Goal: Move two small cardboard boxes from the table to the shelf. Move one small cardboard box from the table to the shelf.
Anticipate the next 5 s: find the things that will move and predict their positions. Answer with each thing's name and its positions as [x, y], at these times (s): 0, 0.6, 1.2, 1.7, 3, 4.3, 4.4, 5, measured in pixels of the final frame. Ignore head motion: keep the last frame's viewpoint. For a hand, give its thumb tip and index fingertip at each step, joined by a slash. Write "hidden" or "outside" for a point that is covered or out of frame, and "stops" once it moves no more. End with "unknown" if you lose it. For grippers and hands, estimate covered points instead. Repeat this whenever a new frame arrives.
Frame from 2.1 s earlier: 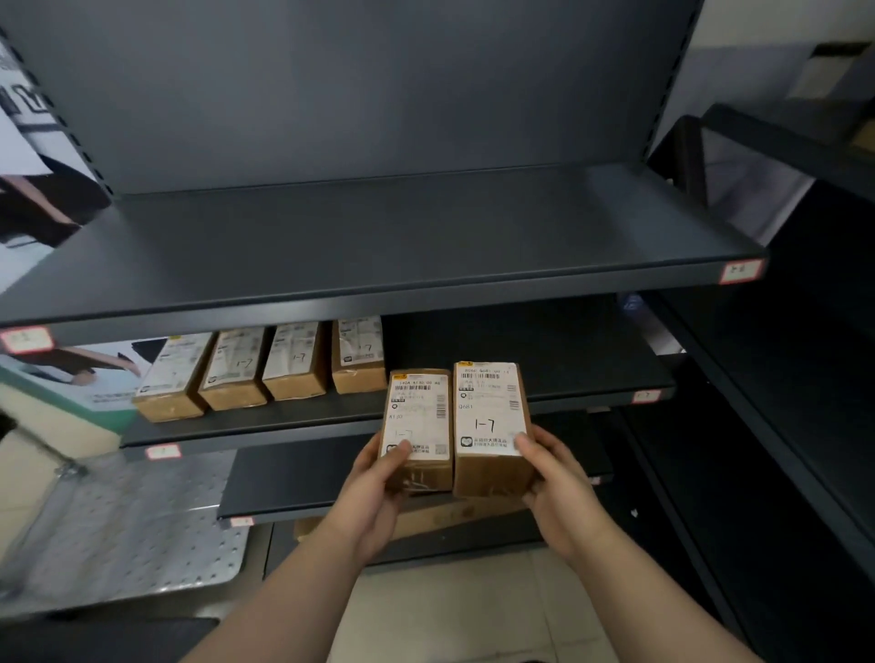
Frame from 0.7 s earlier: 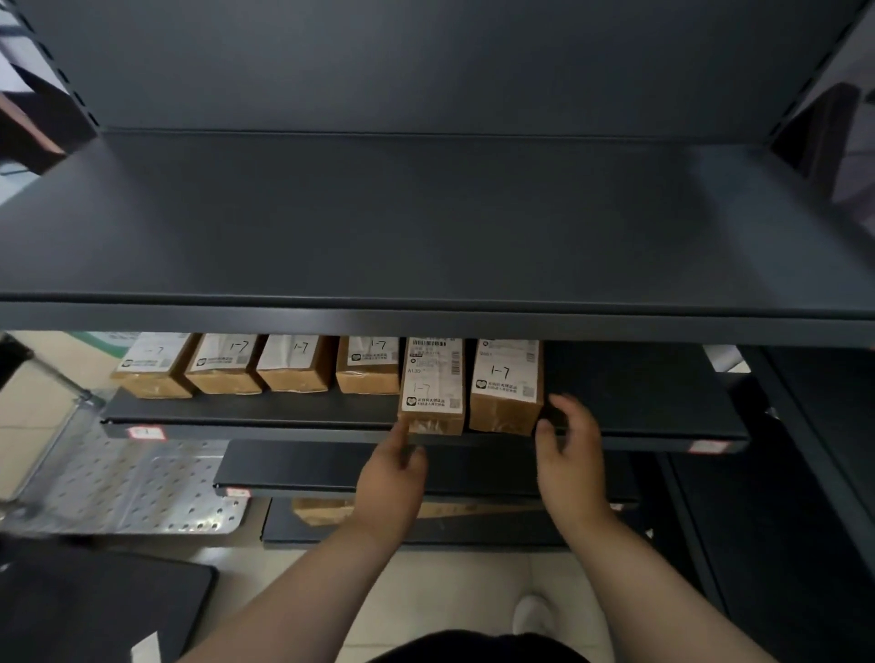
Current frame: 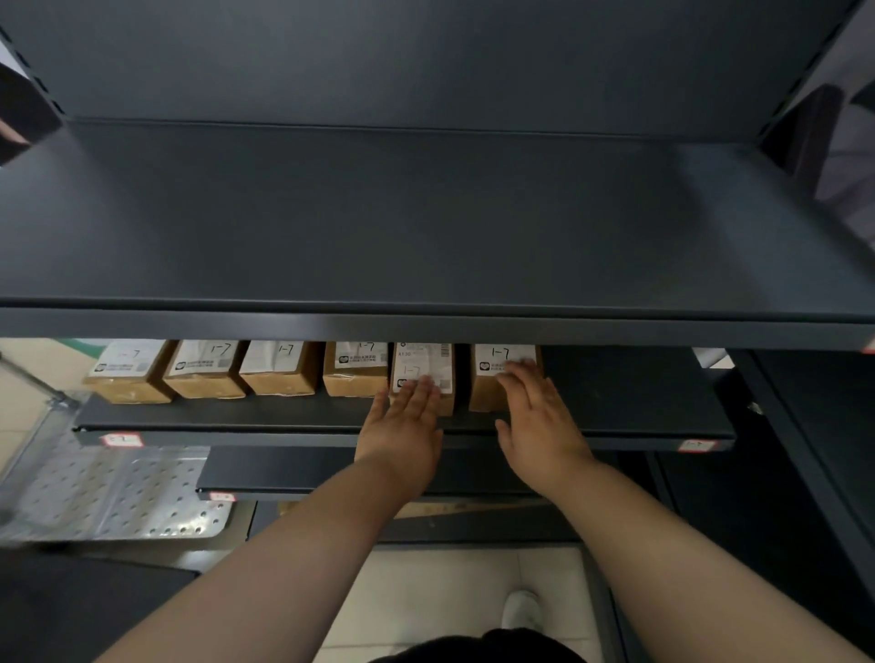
left hand: [440, 420]/[437, 374] [460, 444]/[461, 388] [615, 608]/[630, 532] unknown
right hand: [497, 413]/[499, 359] [491, 461]/[496, 404] [650, 655]/[680, 583] unknown

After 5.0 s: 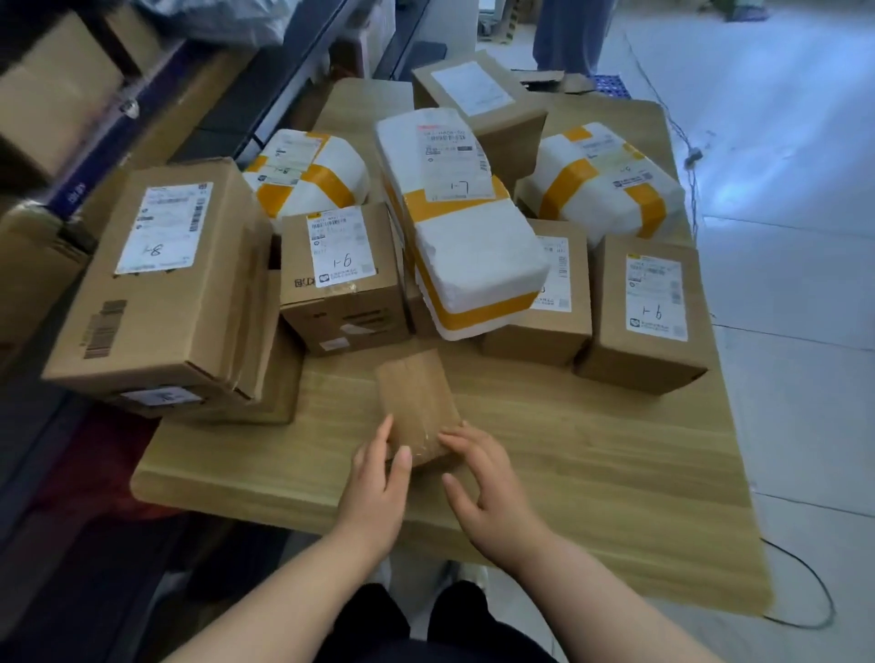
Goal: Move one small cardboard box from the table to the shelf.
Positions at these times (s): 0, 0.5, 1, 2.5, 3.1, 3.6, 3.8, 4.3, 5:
small taped cardboard box with large 1-7 marking: [417, 407] [387, 416] [378, 423] outside hidden hidden hidden hidden hidden
left hand: [406, 444]/[392, 410] [347, 438]/[342, 428] [373, 462]/[345, 433] outside unknown
right hand: [440, 474]/[430, 436] [422, 471]/[398, 447] [410, 455]/[417, 430] outside unknown

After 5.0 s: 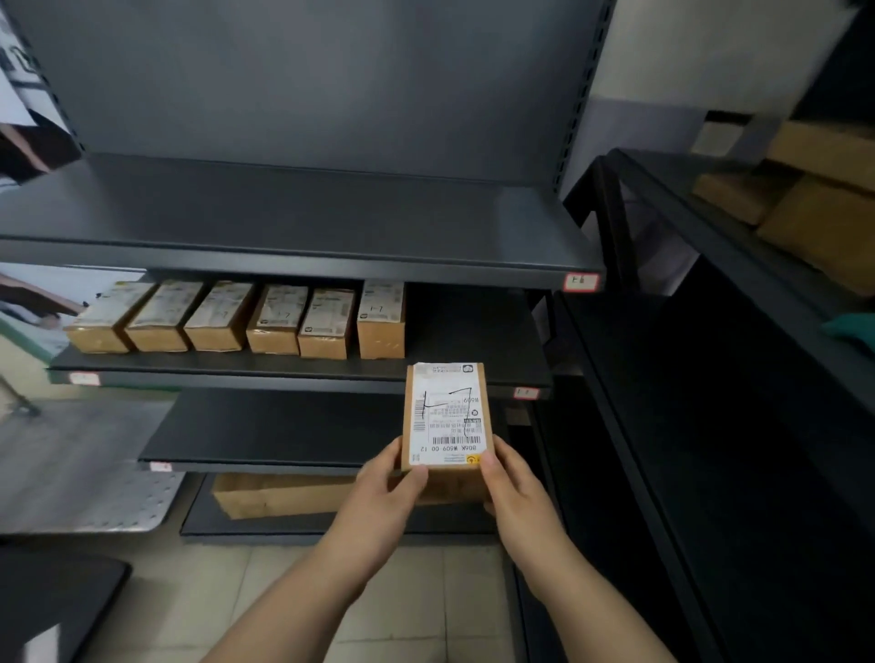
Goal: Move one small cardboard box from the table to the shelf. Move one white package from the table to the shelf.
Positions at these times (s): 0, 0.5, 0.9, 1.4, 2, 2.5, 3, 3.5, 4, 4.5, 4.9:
small taped cardboard box with large 1-7 marking: [447, 422] [446, 362] [443, 345] [441, 329] [443, 327] [439, 322] [439, 322] [439, 322] [439, 322] hidden hidden
left hand: [424, 456]/[417, 422] [434, 378]/[435, 361] [430, 357]/[429, 346] [441, 381]/[439, 340] [438, 355]/[444, 322] [443, 365]/[448, 333] [428, 396]/[418, 363] [416, 425]/[420, 398] [408, 607]/[464, 546] unknown
right hand: [476, 448]/[480, 426] [468, 373]/[467, 369] [459, 355]/[458, 356] [440, 387]/[453, 352] [451, 363]/[458, 335] [450, 369]/[452, 335] [457, 410]/[467, 372] [461, 445]/[489, 407] outside unknown

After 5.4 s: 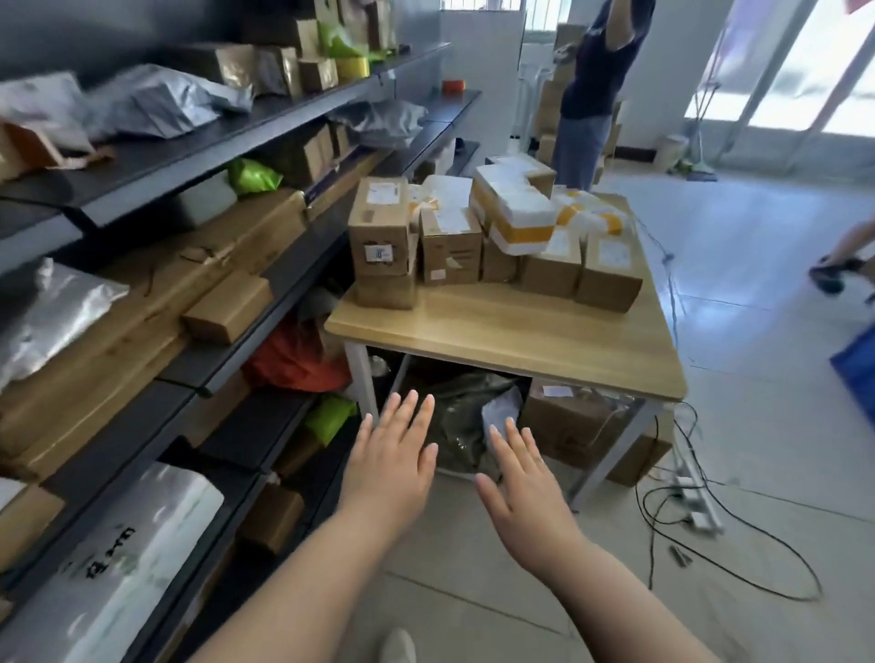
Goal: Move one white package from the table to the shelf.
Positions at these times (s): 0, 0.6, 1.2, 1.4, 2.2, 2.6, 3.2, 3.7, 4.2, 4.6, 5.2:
white foam package with yellow tape: [514, 206] [514, 206] [514, 206] [514, 206] [513, 170] [474, 150] [226, 222] hidden hidden hidden hidden
left hand: [433, 432]/[424, 382] [444, 308]/[444, 277] [520, 224]/[507, 209] [526, 215]/[504, 198] [524, 174]/[507, 180] [495, 160]/[473, 156] [301, 276]/[242, 258] unknown
right hand: [476, 466]/[492, 415] [505, 319]/[527, 292] [565, 227]/[576, 209] [563, 214]/[573, 199] [548, 173]/[549, 185] [520, 155]/[514, 158] [339, 238]/[314, 220] unknown

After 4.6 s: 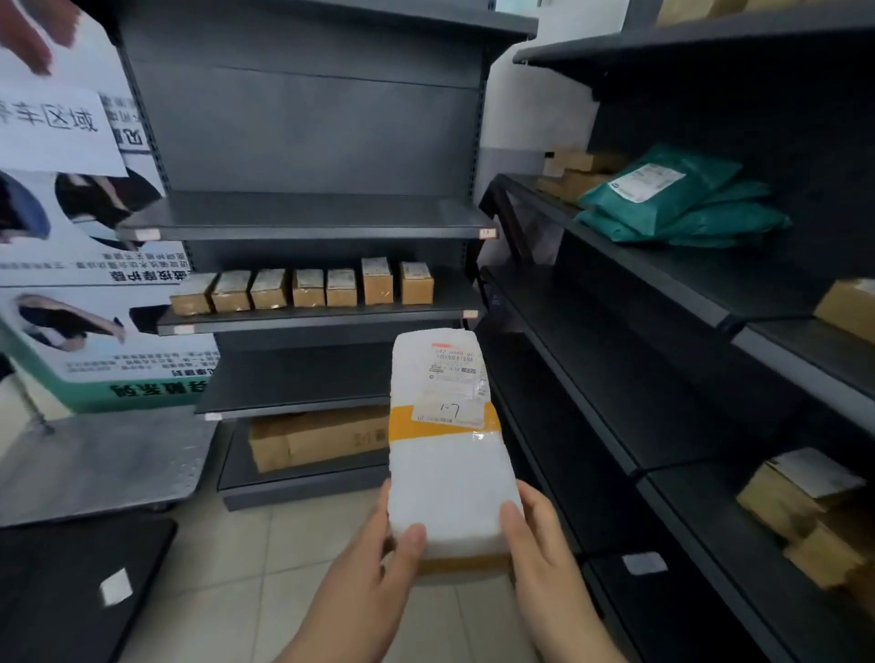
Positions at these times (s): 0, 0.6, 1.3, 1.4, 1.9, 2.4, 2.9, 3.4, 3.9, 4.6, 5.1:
white foam package with yellow tape: [448, 442] [412, 342] [471, 283] [471, 287] [465, 285] [459, 285] [459, 283] [458, 279] stops
left hand: [415, 514]/[400, 456] [382, 360]/[383, 337] [463, 283]/[456, 274] [465, 283]/[456, 280] [461, 283]/[452, 278] [449, 286]/[441, 275] [457, 304]/[457, 298] [448, 288]/[454, 267] [450, 292]/[451, 273] [408, 313]/[402, 290] [362, 328]/[365, 302]
right hand: [504, 503]/[501, 476] [435, 362]/[439, 355] [494, 284]/[493, 280] [493, 286]/[492, 283] [485, 286]/[485, 285] [477, 289]/[486, 285] [467, 300]/[473, 288] [463, 287]/[469, 270] [459, 288]/[464, 271] [417, 306]/[419, 284] [396, 342]/[415, 327]

